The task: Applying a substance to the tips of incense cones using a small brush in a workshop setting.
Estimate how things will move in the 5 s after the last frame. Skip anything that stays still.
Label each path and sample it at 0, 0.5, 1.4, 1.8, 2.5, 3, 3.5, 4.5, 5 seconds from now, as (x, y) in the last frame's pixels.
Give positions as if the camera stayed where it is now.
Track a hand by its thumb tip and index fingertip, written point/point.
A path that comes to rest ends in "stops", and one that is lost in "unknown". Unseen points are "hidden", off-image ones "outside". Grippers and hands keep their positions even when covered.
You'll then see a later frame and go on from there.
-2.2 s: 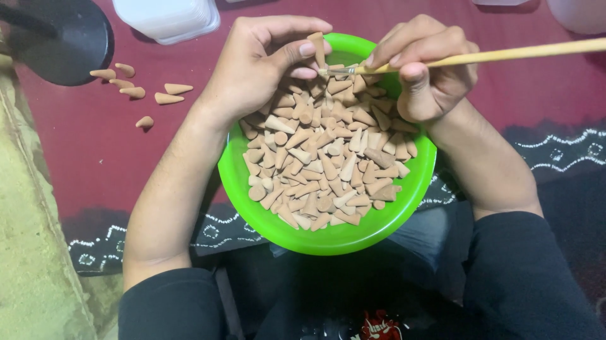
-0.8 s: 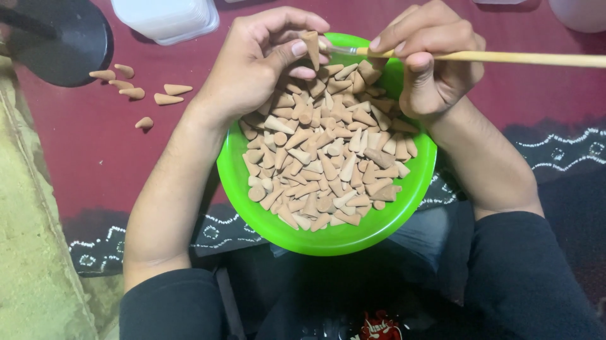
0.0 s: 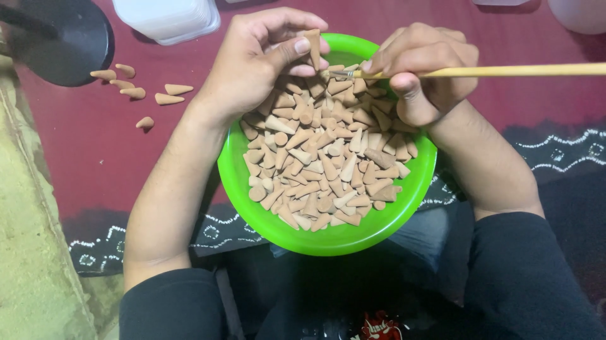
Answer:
long wooden-handled paintbrush: (469, 72) (472, 77) (468, 50) (469, 49) (474, 58) (472, 64) (473, 62) (481, 54) (477, 50)
left hand: (312, 44)/(324, 27) (319, 45)/(319, 31) (316, 45)/(330, 27) (317, 50)/(330, 40) (314, 42)/(327, 34) (317, 46)/(330, 39) (317, 46)/(329, 40) (320, 48)/(330, 38) (320, 42)/(327, 32)
right hand: (399, 77)/(386, 72) (433, 77)/(410, 61) (457, 49)/(432, 36) (438, 51)/(416, 41) (440, 65)/(423, 55) (429, 71)/(411, 57) (430, 62)/(406, 49) (450, 61)/(425, 52) (435, 59)/(410, 49)

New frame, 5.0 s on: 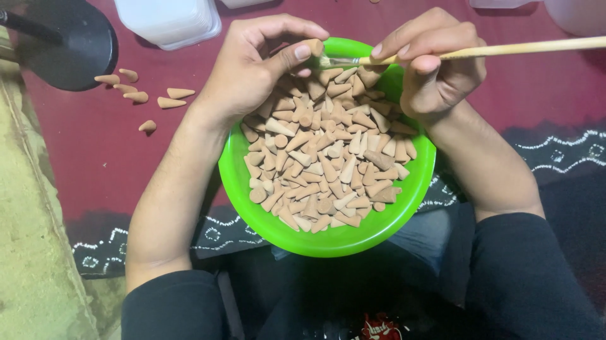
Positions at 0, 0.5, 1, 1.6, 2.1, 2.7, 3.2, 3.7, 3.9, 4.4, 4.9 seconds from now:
long wooden-handled paintbrush: (469, 53) (473, 55) (459, 93) (459, 111) (459, 95) (460, 99) (470, 88) (464, 86) (465, 89) (465, 86) (468, 70)
left hand: (317, 47)/(324, 36) (324, 68)/(315, 41) (315, 52)/(317, 25) (314, 47)/(319, 25) (314, 48)/(320, 27) (311, 49)/(321, 29) (311, 52)/(321, 32) (314, 55)/(320, 34) (312, 55)/(320, 33) (321, 62)/(322, 41) (324, 62)/(325, 40)
right hand: (428, 62)/(405, 53) (432, 63)/(417, 48) (352, 63)/(366, 58) (349, 62)/(371, 74) (369, 55)/(368, 65) (370, 57)/(362, 66) (379, 62)/(358, 73) (351, 61)/(341, 73) (339, 69)/(354, 93) (368, 60)/(344, 65) (396, 50)/(363, 60)

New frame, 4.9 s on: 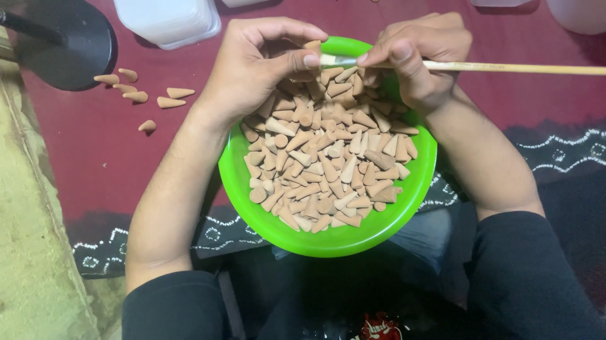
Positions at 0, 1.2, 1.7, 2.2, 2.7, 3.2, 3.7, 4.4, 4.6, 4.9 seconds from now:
long wooden-handled paintbrush: (469, 67) (463, 79) (466, 80) (467, 73) (467, 88) (468, 87) (463, 88) (455, 111) (444, 113) (457, 108)
left hand: (323, 60)/(324, 38) (308, 44)/(326, 29) (317, 52)/(326, 34) (319, 55)/(312, 39) (324, 62)/(310, 43) (322, 55)/(313, 41) (311, 47)/(324, 29) (307, 46)/(323, 28) (305, 43)/(323, 27) (301, 38)/(319, 24)
right hand: (396, 48)/(363, 58) (349, 50)/(343, 68) (378, 46)/(353, 59) (349, 57)/(342, 76) (364, 61)/(341, 70) (358, 62)/(344, 78) (347, 59)/(344, 75) (351, 55)/(356, 48) (341, 59)/(348, 57) (338, 64)/(355, 77)

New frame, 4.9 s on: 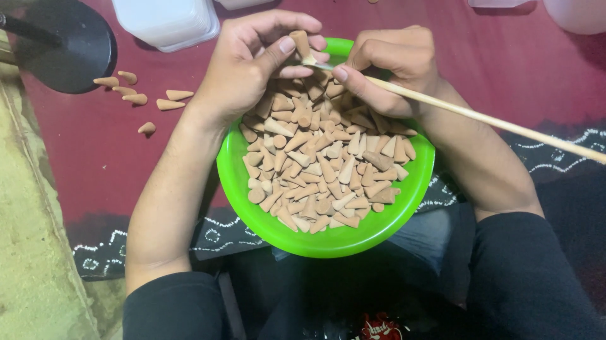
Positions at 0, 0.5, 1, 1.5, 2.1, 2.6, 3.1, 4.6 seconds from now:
tan incense cone: (302, 45) (312, 56) (311, 53) (309, 48) (308, 47) (312, 50) (316, 62) (314, 67)
long wooden-handled paintbrush: (454, 109) (458, 103) (458, 117) (462, 104) (463, 111) (462, 101) (463, 77) (467, 91)
left hand: (299, 39)/(317, 26) (315, 52)/(320, 34) (312, 49)/(310, 34) (318, 51)/(310, 41) (318, 52)/(304, 40) (318, 55)/(324, 37) (321, 65)/(325, 49) (322, 73)/(324, 55)
right hand: (335, 65)/(353, 78) (358, 53)/(362, 62) (342, 70)/(362, 76) (369, 76)/(367, 81) (344, 77)/(363, 91) (370, 59)/(368, 67) (373, 52)/(360, 69) (379, 61)/(372, 83)

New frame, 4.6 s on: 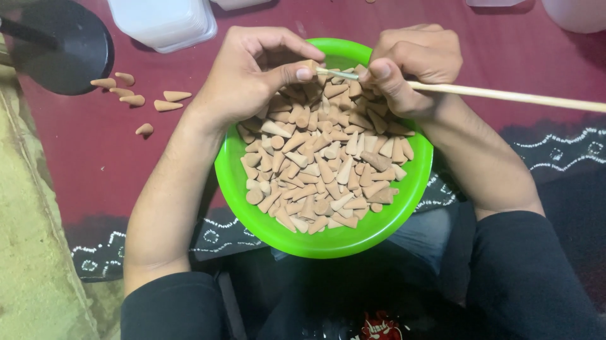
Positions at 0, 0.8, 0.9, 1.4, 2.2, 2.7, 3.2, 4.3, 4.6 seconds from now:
tan incense cone: (311, 67) (310, 56) (310, 55) (299, 43) (295, 36) (296, 37) (289, 38) (296, 45) (298, 44)
long wooden-handled paintbrush: (464, 91) (451, 111) (451, 112) (418, 108) (452, 101) (454, 103) (457, 103) (479, 111) (455, 106)
left hand: (319, 73)/(321, 55) (316, 62)/(316, 37) (312, 53)/(317, 33) (301, 32)/(302, 18) (294, 27)/(304, 13) (304, 44)/(299, 23) (303, 49)/(294, 36) (308, 59)/(304, 36) (311, 56)/(305, 26)
right hand: (375, 62)/(369, 83) (339, 62)/(359, 65) (345, 59)/(362, 63) (329, 56)/(343, 50) (340, 63)/(346, 81) (365, 53)/(355, 57) (401, 64)/(371, 69) (367, 76)/(354, 88) (381, 61)/(356, 67)

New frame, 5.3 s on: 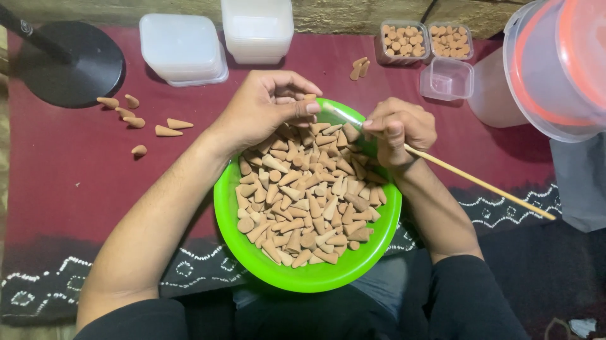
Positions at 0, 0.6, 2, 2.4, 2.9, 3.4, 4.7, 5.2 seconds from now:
long wooden-handled paintbrush: (437, 161) (448, 162) (430, 157) (432, 162) (427, 158) (437, 162) (450, 161) (435, 163)
left hand: (322, 112)/(320, 93) (314, 102)/(323, 87) (316, 106)/(320, 86) (318, 104)/(318, 87) (320, 107)/(320, 88) (317, 100)/(320, 80) (315, 106)/(320, 86) (319, 105)/(314, 89)
right hand: (393, 125)/(364, 132) (361, 117)/(353, 138) (376, 117)/(359, 123) (349, 122)/(354, 141) (383, 116)/(367, 124) (355, 115)/(355, 137) (391, 123)/(364, 137) (362, 122)/(353, 135)

